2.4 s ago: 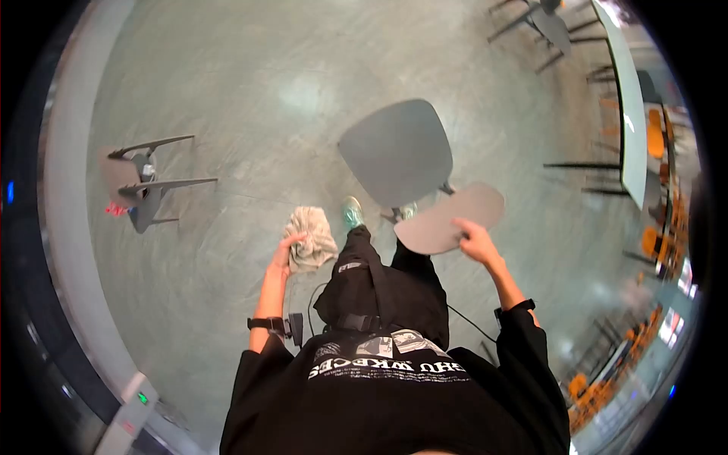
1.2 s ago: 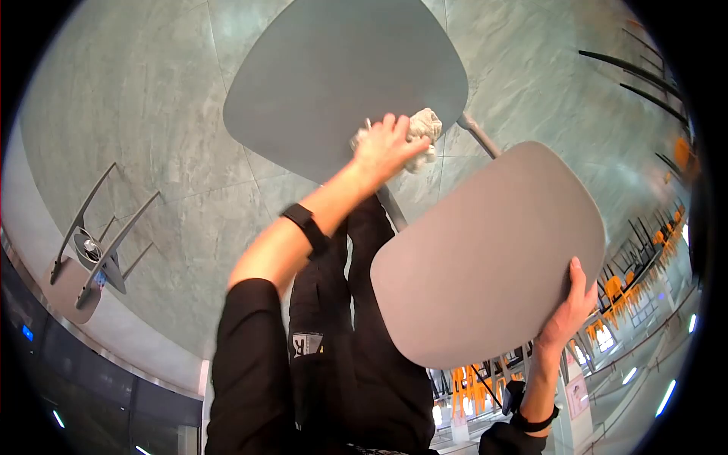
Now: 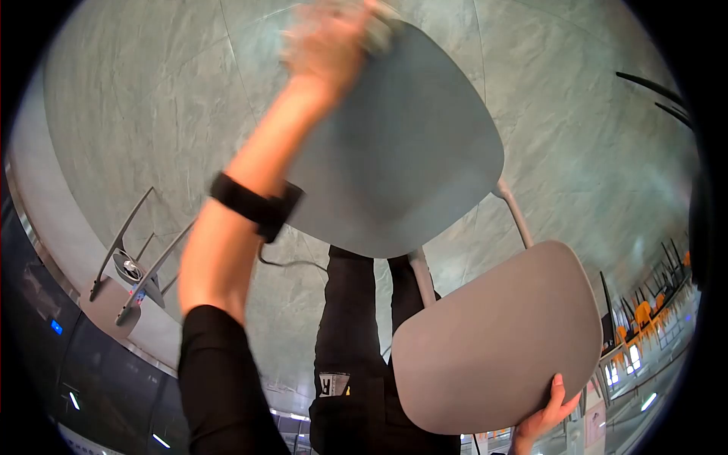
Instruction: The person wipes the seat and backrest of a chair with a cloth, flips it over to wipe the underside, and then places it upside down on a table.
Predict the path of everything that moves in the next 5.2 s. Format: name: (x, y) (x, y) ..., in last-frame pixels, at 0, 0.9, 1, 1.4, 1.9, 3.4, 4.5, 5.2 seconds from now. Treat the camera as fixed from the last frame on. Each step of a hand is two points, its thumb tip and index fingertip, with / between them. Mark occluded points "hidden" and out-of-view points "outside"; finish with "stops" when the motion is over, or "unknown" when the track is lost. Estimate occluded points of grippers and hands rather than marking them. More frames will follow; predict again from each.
grey plastic chair: (407, 165) (394, 168) (400, 169) (397, 164) (400, 167) (404, 159) (409, 198) (399, 209)
beige cleaning cloth: (347, 28) (270, 189) (270, 191) (265, 185) (348, 68) (489, 126) (406, 241) (410, 230)
left hand: (351, 41)/(369, 19) (286, 211)/(269, 179) (280, 209)/(266, 184) (281, 184)/(264, 161) (340, 68)/(338, 45) (500, 125)/(493, 122) (407, 253)/(424, 253) (412, 241)/(426, 239)
right hand: (563, 379)/(571, 363) (568, 370)/(576, 356) (571, 370)/(578, 356) (568, 374)/(572, 361) (569, 373)/(574, 360) (562, 389)/(567, 372) (569, 403)/(566, 388) (516, 421)/(565, 388)

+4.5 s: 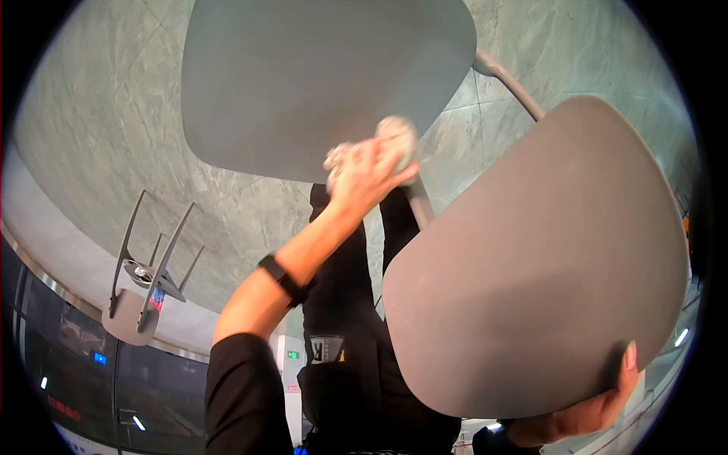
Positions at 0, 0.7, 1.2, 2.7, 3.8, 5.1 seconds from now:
grey plastic chair: (347, 85) (323, 93) (341, 82) (325, 74) (353, 77) (333, 42)
beige cleaning cloth: (379, 150) (377, 134) (310, 127) (385, 57) outside outside
left hand: (384, 166)/(405, 161) (384, 148)/(398, 140) (319, 135)/(315, 123) (393, 60)/(385, 39) outside (454, 2)/outside
right hand: (634, 358)/(630, 332) (560, 409)/(635, 336) (645, 335)/(639, 315) (644, 333)/(644, 311) (635, 333)/(638, 306) (618, 339)/(617, 313)

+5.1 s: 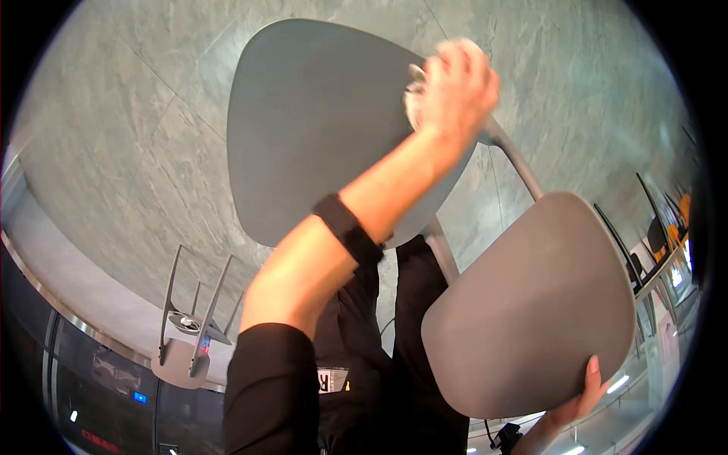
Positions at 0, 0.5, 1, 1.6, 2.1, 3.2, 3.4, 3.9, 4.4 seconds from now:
grey plastic chair: (364, 139) (369, 154) (367, 160) (369, 176) (382, 193) (455, 183) (436, 198) (413, 200) (391, 216)
beige cleaning cloth: (432, 85) (248, 92) (273, 238) (415, 265) (373, 246) (412, 229) (416, 226) (396, 241) (393, 240)
left hand: (464, 89)/(469, 73) (239, 78)/(224, 75) (260, 238)/(249, 235) (413, 264)/(396, 256) (381, 258)/(394, 248) (414, 246)/(422, 236) (416, 240)/(430, 229) (397, 254)/(418, 234) (395, 256)/(419, 231)
right hand: (598, 360)/(604, 336) (605, 350)/(608, 331) (620, 347)/(618, 326) (629, 355)/(628, 332) (609, 373)/(609, 353) (624, 344)/(631, 322) (615, 357)/(626, 331) (608, 369)/(624, 342) (599, 377)/(617, 350)

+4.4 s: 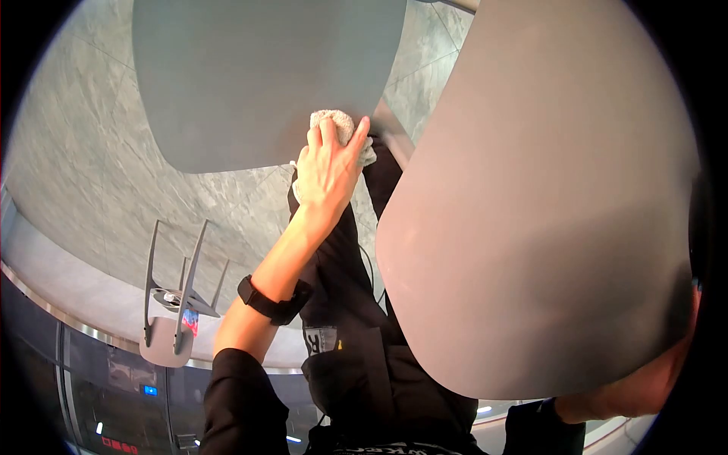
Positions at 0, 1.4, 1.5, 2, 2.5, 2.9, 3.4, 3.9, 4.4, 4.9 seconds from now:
grey plastic chair: (290, 68) (298, 70) (295, 70) (295, 63) (293, 21) (276, 26) (276, 10) (270, 27) (251, 75) (248, 151)
beige cleaning cloth: (336, 139) (352, 118) (351, 119) (354, 177) (470, 73) (410, 188) outside hidden (645, 62) (657, 277)
left hand: (344, 162)/(366, 121) (365, 133)/(368, 124) (366, 134)/(367, 122) (357, 178)/(351, 145) (480, 81)/(455, 24) (432, 185)/(425, 137) outside unknown
right hand: (675, 306)/(687, 258) (666, 298)/(677, 250) (671, 295)/(683, 246) (659, 254)/(662, 217) (696, 256)/(685, 205) unknown

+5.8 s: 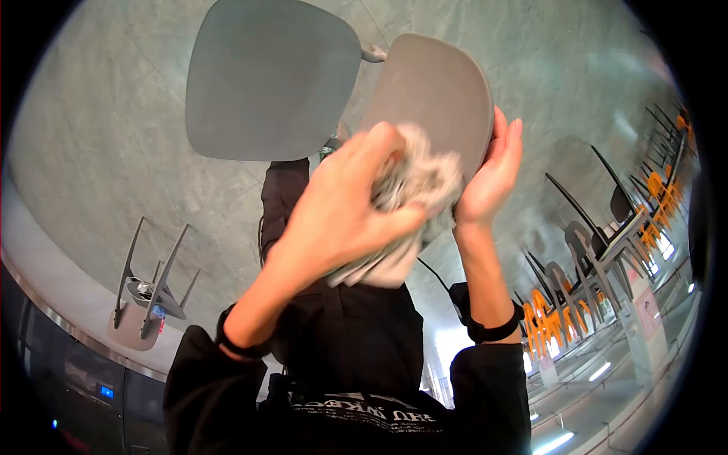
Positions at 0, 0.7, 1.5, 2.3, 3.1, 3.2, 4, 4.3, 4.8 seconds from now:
grey plastic chair: (290, 82) (286, 102) (274, 116) (273, 114) (284, 103) (282, 104) (276, 94) (277, 85) (272, 91)
beige cleaning cloth: (404, 199) (365, 257) (335, 187) (370, 238) (410, 164) (377, 125) (355, 165) (451, 89) (408, 33)
left hand: (415, 212)/(407, 157) (384, 268)/(378, 241) (346, 189)/(337, 171) (385, 247)/(382, 227) (415, 167)/(416, 144) (383, 123)/(376, 103) (366, 156)/(355, 139) (467, 110)/(458, 64) (416, 28)/(414, 10)
right hand: (523, 122)/(474, 92) (514, 122)/(467, 98) (510, 123)/(476, 115) (510, 129)/(484, 114) (495, 131)/(504, 113) (494, 132)/(502, 113) (511, 137)/(483, 115) (514, 135)/(480, 109) (507, 126)/(477, 108)

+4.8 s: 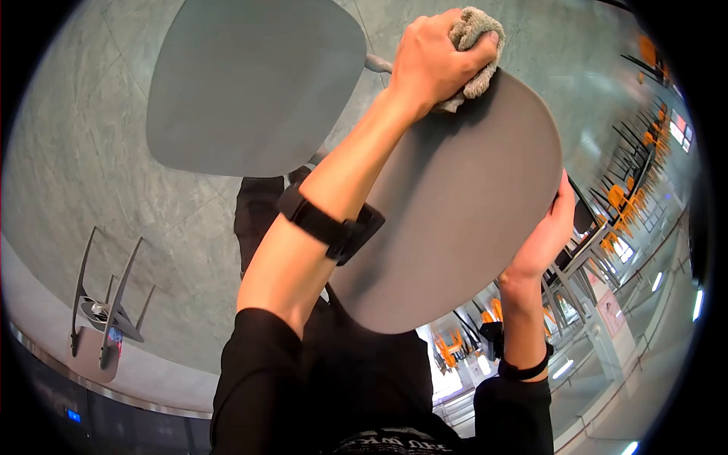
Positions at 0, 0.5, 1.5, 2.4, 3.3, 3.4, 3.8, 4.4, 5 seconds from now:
grey plastic chair: (275, 89) (335, 108) (400, 189) (307, 103) (347, 122) (336, 64) (355, 155) (235, 195) (305, 328)
beige cleaning cloth: (472, 51) (349, 150) (365, 313) (513, 275) (413, 52) (373, 109) (253, 313) (231, 364) (221, 366)
left hand: (489, 50)/(482, 27) (374, 106)/(379, 102) (384, 267)/(390, 267) (497, 285)/(536, 254) (441, 38)/(445, 63) (401, 81)/(405, 108) (251, 280)/(272, 283) (203, 360)/(220, 355) (196, 363)/(210, 353)
right hand: (563, 181)/(533, 155) (567, 176)/(526, 163) (555, 174)/(510, 159) (346, 220)/(346, 201) (370, 225)/(374, 197) (375, 223)/(376, 198) (486, 247)/(429, 232) (421, 249)/(421, 233) (529, 337)/(516, 291)

